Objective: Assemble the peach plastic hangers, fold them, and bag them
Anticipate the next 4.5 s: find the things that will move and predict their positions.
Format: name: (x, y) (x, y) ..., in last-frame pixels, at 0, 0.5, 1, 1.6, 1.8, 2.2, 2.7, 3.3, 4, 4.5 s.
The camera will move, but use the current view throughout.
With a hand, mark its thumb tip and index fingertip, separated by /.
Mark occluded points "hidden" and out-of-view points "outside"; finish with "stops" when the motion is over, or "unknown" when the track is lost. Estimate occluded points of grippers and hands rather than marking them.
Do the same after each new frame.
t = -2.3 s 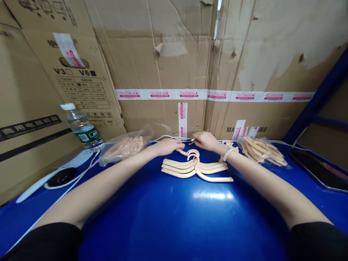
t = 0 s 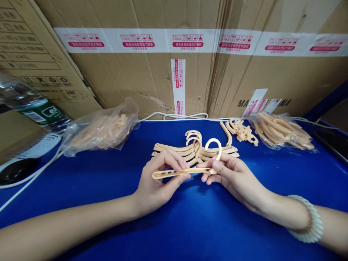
peach hanger arm: (182, 172) (182, 174) (180, 173) (177, 163) (171, 157) (169, 157) (167, 156) (168, 155) (173, 171) (171, 168)
peach hanger hook: (216, 143) (216, 143) (219, 146) (211, 150) (206, 142) (206, 140) (217, 148) (194, 145) hidden hidden
peach hanger arm: (228, 134) (228, 134) (228, 134) (228, 134) (228, 134) (225, 130) (225, 135) (215, 134) (218, 159) (229, 173)
left hand: (189, 172)/(181, 174) (190, 175)/(180, 178) (189, 173)/(178, 171) (202, 179)/(193, 172) (199, 173)/(192, 166) (196, 172)/(195, 163) (195, 169)/(193, 165) (196, 170)/(192, 164) (201, 189)/(198, 185) (199, 186)/(194, 183)
right hand: (210, 161)/(209, 166) (209, 161)/(210, 166) (207, 164)/(208, 168) (210, 164)/(207, 162) (228, 136)/(223, 137) (229, 140)/(225, 143) (238, 128)/(238, 128) (219, 152)/(221, 136) (205, 181)/(201, 174) (204, 189)/(205, 185)

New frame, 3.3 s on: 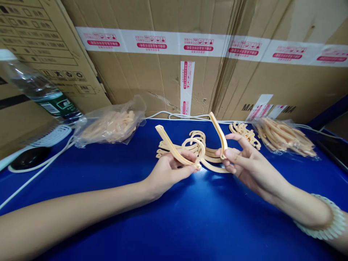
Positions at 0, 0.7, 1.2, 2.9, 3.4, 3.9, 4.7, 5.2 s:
peach hanger arm: (175, 152) (179, 167) (177, 164) (185, 170) (184, 144) stops
peach hanger hook: (200, 144) hidden hidden (201, 146) (197, 127) stops
peach hanger arm: (221, 135) (223, 159) (233, 172) (218, 172) (213, 145) (212, 142) (215, 143) (215, 143)
peach plastic hanger: (200, 158) (200, 158) (200, 158) (202, 159) (199, 137) stops
bunch of peach plastic hangers: (198, 149) (198, 149) (198, 149) (201, 149) (199, 131) stops
left hand: (200, 168)/(197, 162) (205, 186)/(201, 182) (202, 183)/(198, 180) (166, 160)/(165, 165) (168, 144)/(167, 146) (175, 145)/(172, 139) (175, 145)/(178, 144) (178, 151)/(184, 151)
right hand: (224, 152)/(226, 137) (210, 178)/(205, 172) (208, 186)/(208, 182) unknown

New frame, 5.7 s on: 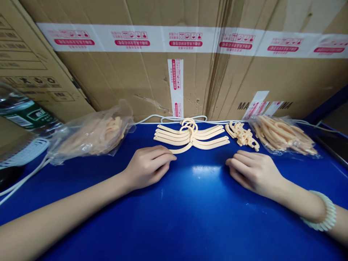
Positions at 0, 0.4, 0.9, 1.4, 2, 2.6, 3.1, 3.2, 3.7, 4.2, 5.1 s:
peach hanger hook: (190, 130) (190, 130) (190, 130) (190, 130) (191, 129) (195, 114) (187, 129) (187, 130) (189, 136) (187, 139) (191, 117)
peach hanger arm: (210, 146) (210, 146) (210, 146) (210, 146) (211, 151) (208, 149) (210, 154) (210, 154) (211, 157) (212, 159) (214, 157)
peach notched hanger end piece: hidden hidden hidden hidden (246, 141) (231, 129) (252, 146) (252, 145) (247, 146) (247, 147) (263, 145)
left hand: (169, 159)/(176, 159) (168, 159)/(174, 158) (168, 157)/(175, 155) (169, 157)/(177, 150) (170, 157)/(177, 152) (167, 152)/(178, 145) (166, 153)/(175, 152) (166, 153)/(175, 152) (168, 154)/(176, 153) stops
right hand: (229, 165)/(230, 168) (232, 165)/(240, 177) (233, 153)/(242, 159) (244, 142)/(237, 131) (241, 143)/(238, 141) (249, 139)/(248, 140) (237, 150)/(237, 154) (238, 150)/(234, 153) (236, 153)/(236, 156) (236, 156)/(237, 162) (239, 155)/(246, 159)

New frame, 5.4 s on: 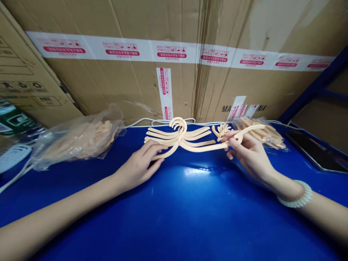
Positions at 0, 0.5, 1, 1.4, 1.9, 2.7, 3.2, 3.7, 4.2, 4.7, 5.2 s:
peach hanger arm: (167, 154) (161, 166) stops
peach hanger hook: (182, 121) (179, 142) (177, 148) stops
peach hanger arm: (202, 149) (200, 167) (197, 170) stops
peach plastic hanger: (182, 139) (182, 139) (182, 139) (182, 139) (182, 139) (182, 139) (182, 139) (182, 139) (179, 141) (184, 138) (182, 129)
peach notched hanger end piece: (244, 133) (233, 156) (228, 163) (227, 161) stops
left hand: (161, 157)/(168, 150) (149, 166)/(155, 166) (143, 171)/(155, 169) (143, 171)/(157, 166) (142, 171)/(153, 166) (141, 170)/(151, 166) (141, 170)/(150, 167) (142, 170)/(150, 167) (144, 172)/(153, 168) (143, 175)/(154, 168) (142, 171)/(148, 154)
right hand: (229, 139)/(227, 138) (235, 156)/(230, 151) (228, 163)/(231, 162) (227, 159)/(231, 160) (240, 138)/(252, 149) (241, 136)/(235, 136) (234, 136)/(231, 136) (222, 144)/(218, 142) (207, 151)/(206, 149) (216, 150)/(222, 148) (221, 147)/(228, 147)

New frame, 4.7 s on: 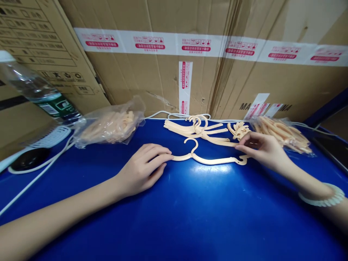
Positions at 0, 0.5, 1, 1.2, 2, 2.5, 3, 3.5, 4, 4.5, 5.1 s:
peach plastic hanger: (202, 133) (203, 123) (190, 146) (185, 142) (187, 146) (185, 146) (187, 149) (189, 154) (191, 158) (192, 158) (187, 140)
peach notched hanger end piece: hidden hidden hidden hidden hidden (233, 130) (242, 131) (247, 140) (242, 144) (244, 143) (254, 138)
left hand: (163, 163)/(174, 158) (164, 159)/(171, 143) (164, 164)/(176, 153) (163, 163)/(176, 155) (167, 164)/(178, 156) (165, 162)/(176, 155) (165, 163)/(176, 157) (165, 164)/(177, 157) (164, 165)/(177, 160) (164, 165)/(177, 161) (162, 162)/(171, 152)
right hand: (235, 148)/(240, 147) (241, 145)/(248, 146) (227, 166)/(234, 167) (246, 141)/(245, 144) (242, 132)/(236, 132) (250, 136)/(246, 136) (240, 149)/(242, 150) (240, 150)/(240, 152) (235, 155)/(237, 159) (235, 156)/(239, 158) (244, 145)/(238, 146)

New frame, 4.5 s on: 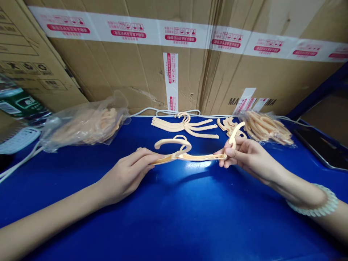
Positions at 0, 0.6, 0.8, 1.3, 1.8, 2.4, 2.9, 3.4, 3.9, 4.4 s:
peach plastic hanger: (178, 154) (174, 136) (175, 139) (178, 156) (179, 156) (183, 156) (184, 153) stops
peach notched hanger end piece: (233, 137) (242, 132) (249, 128) (240, 155) (238, 153) (235, 152) (234, 151) (235, 150) stops
left hand: (150, 165)/(163, 159) (148, 161)/(157, 150) (141, 154)/(147, 152) (146, 158)/(152, 157) (146, 159)/(154, 154) (149, 159)/(158, 156) (147, 158)/(158, 154) (145, 157)/(158, 153) (144, 156)/(156, 151) (143, 151)/(151, 145)
right hand: (222, 150)/(227, 152) (231, 138)/(226, 140) (243, 128)/(238, 129) (236, 157)/(234, 156) unknown

